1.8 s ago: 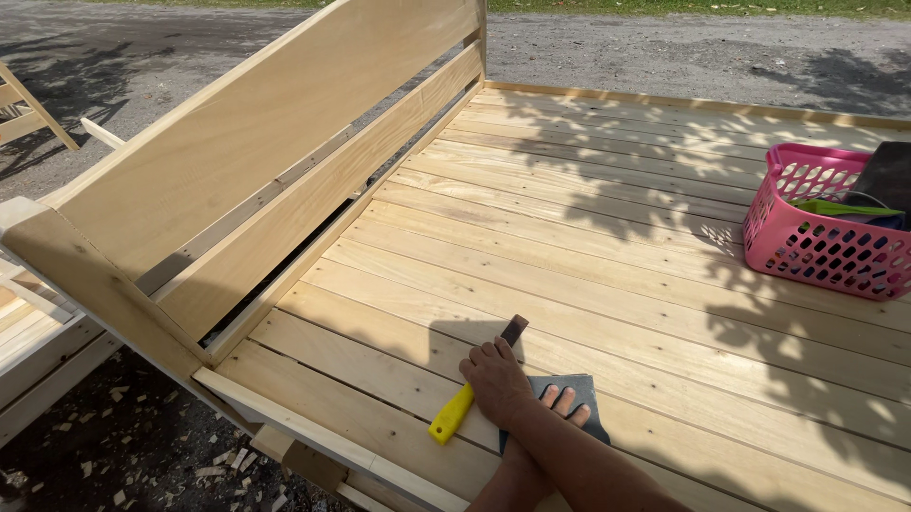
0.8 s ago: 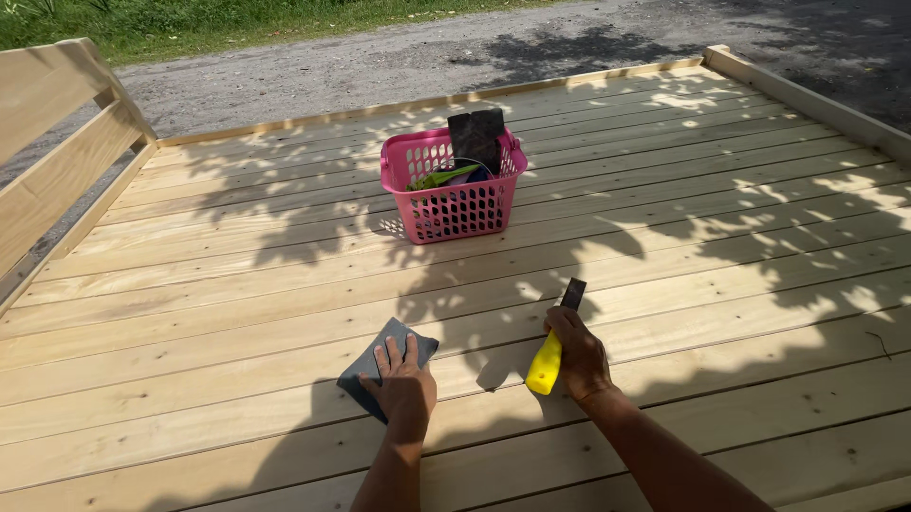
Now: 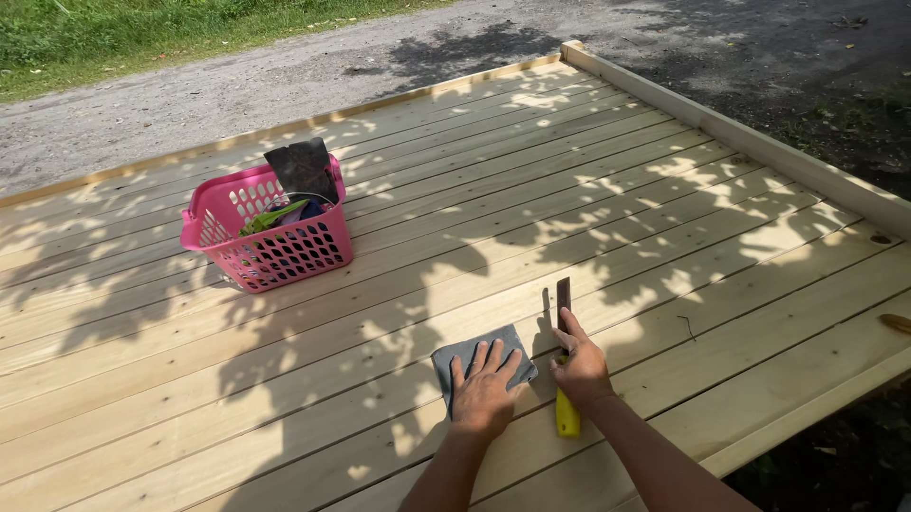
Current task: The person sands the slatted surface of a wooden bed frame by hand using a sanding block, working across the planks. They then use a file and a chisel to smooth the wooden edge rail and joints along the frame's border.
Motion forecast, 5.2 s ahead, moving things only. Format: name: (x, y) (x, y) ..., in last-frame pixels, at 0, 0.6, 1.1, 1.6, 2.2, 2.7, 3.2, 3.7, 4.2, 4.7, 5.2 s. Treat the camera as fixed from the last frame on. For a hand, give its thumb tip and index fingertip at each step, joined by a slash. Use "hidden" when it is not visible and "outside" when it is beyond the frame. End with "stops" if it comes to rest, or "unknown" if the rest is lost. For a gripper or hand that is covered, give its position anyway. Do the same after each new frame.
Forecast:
dark gray sandpaper sheet: (483, 368) (517, 349) (668, 321) (723, 279) (774, 243) (834, 253) (819, 251) (802, 248) stops
yellow-handled file: (567, 358) (648, 354) (748, 339) (851, 339) (897, 325) (908, 320) (908, 322) outside stops
left hand: (524, 387)/(515, 354) (554, 363)/(548, 331) (702, 341)/(704, 314) (761, 292)/(754, 269) (800, 263)/(804, 238) (874, 274)/(875, 254) (859, 269)/(857, 246) outside outside outside outside
right hand: (553, 363)/(554, 332) (642, 341)/(661, 309) (752, 307)/(779, 288) (862, 310)/(895, 301) outside outside outside outside outside outside outside

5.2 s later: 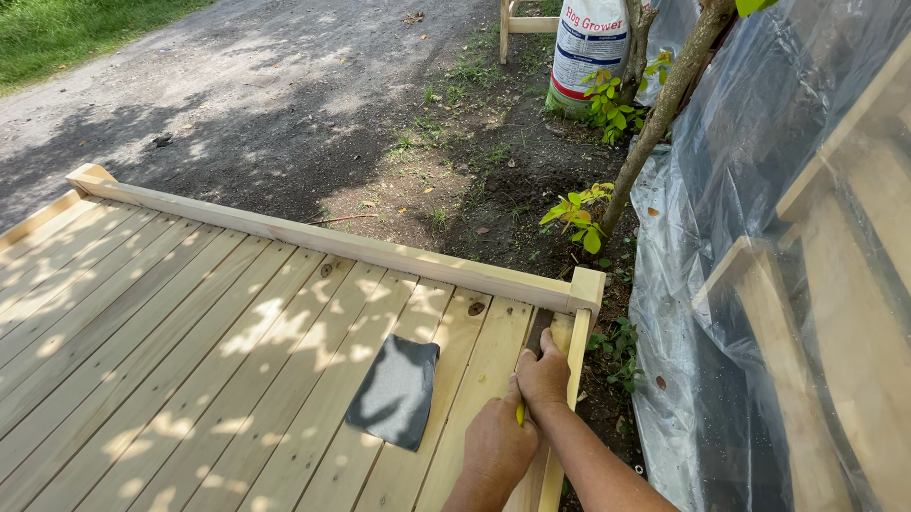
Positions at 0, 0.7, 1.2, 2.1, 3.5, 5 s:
yellow-handled file: (528, 377) (526, 377) (523, 376) (520, 376) (521, 371) (508, 376)
left hand: (525, 419)/(514, 376) (528, 421)/(512, 379) (522, 418)/(509, 375) (522, 419)/(510, 374) (495, 417)/(506, 373) (508, 420)/(495, 376)
right hand: (528, 350)/(549, 327) (527, 353)/(549, 328) (523, 350)/(544, 329) (521, 347)/(545, 321) (526, 353)/(558, 333) (507, 349)/(528, 325)

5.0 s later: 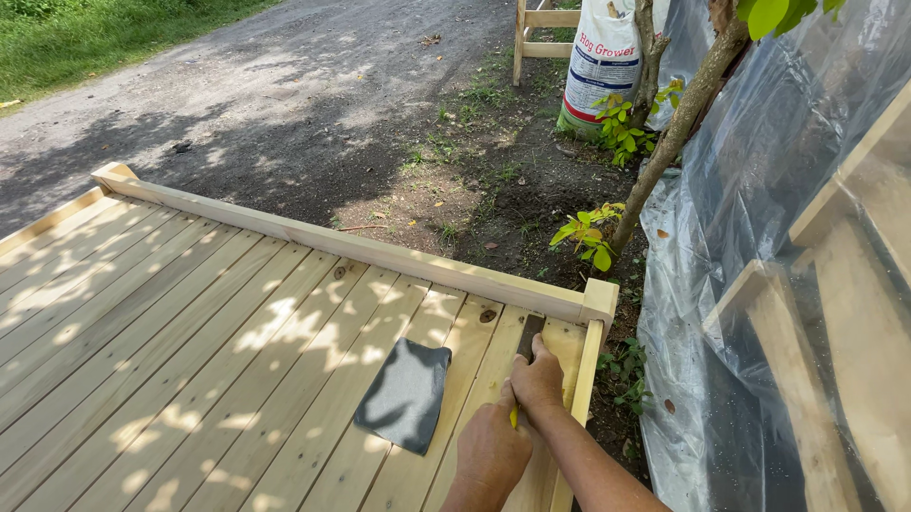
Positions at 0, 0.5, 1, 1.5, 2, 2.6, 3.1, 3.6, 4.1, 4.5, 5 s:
yellow-handled file: (520, 381) (512, 377) (505, 376) (498, 373) (489, 371) (486, 374) (488, 375) (490, 374) (497, 374) (497, 366) (464, 356)
left hand: (519, 424)/(506, 379) (506, 424)/(499, 377) (503, 416)/(495, 376) (496, 412)/(488, 372) (483, 411)/(483, 371) (478, 422)/(479, 379) (482, 421)/(479, 376) (482, 421)/(481, 373) (482, 421)/(489, 373) (480, 411)/(487, 368) (443, 398)/(451, 361)
right hand: (518, 354)/(540, 332) (513, 355)/(534, 334) (507, 352)/(530, 330) (501, 347)/(524, 325) (495, 345)/(517, 323) (489, 350)/(513, 327) (490, 350)/(513, 329) (491, 349)/(517, 328) (500, 351)/(529, 330) (510, 352)/(542, 336) (472, 343)/(505, 325)

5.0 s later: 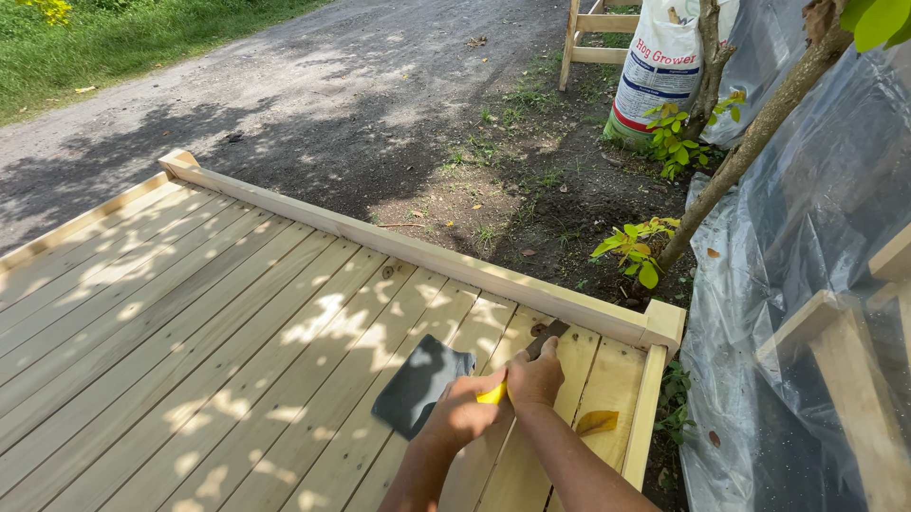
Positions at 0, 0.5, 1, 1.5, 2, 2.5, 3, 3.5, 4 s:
yellow-handled file: (515, 367) (541, 370) (522, 370) (542, 370) (514, 365) (512, 381) (517, 380) (512, 380) (506, 373)
left hand: (495, 409)/(504, 372) (516, 410)/(533, 374) (490, 413)/(507, 372) (522, 389)/(527, 382) (483, 409)/(499, 368) (504, 420)/(502, 385) (507, 423)/(510, 380) (505, 424)/(504, 383) (500, 420)/(498, 379)
right hand: (522, 354)/(557, 337) (554, 360)/(594, 348) (529, 359)/(567, 346) (554, 360)/(598, 352) (518, 352)/(556, 337) (513, 360)/(541, 340) (518, 360)/(549, 338) (511, 359)/(539, 338) (506, 355)/(524, 341)

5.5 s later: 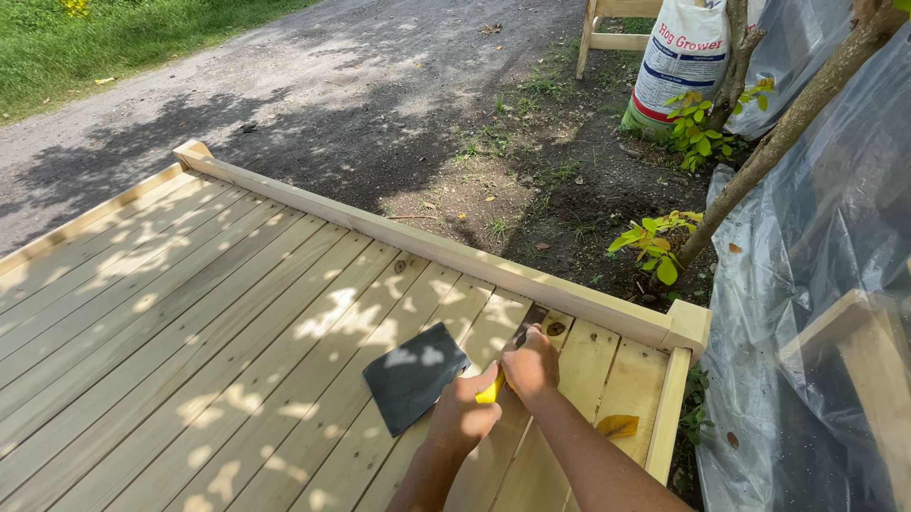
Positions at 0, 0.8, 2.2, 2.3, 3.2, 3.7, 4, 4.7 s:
yellow-handled file: (507, 358) (511, 359) (493, 348) (497, 350) (383, 406) (376, 404) stops
left hand: (491, 406)/(495, 362) (498, 405)/(504, 364) (468, 399)/(479, 358) (470, 400)/(479, 360) (417, 453)/(380, 416) outside/(277, 472) outside outside
right hand: (512, 345)/(524, 343) (515, 343)/(523, 344) (500, 337)/(511, 338) (498, 340)/(510, 340) (440, 423)/(441, 393) (307, 505)/(310, 448) outside unknown

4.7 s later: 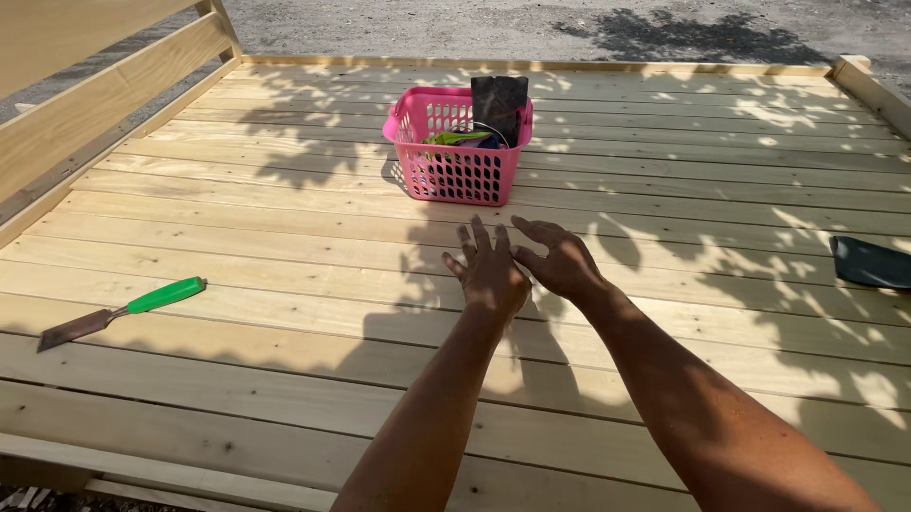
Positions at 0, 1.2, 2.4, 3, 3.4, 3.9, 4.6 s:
green-handled chisel: (124, 310) (36, 300) (322, 233) (578, 267) (813, 303) outside outside
left hand: (516, 270)/(496, 225) (198, 301)/(179, 269) (405, 269)/(411, 269) (598, 283)/(609, 263) (782, 354)/(780, 280) outside outside
right hand: (513, 253)/(513, 217) (178, 289)/(160, 270) (388, 221)/(391, 243) (603, 244)/(597, 247) (803, 291)/(786, 292) outside outside

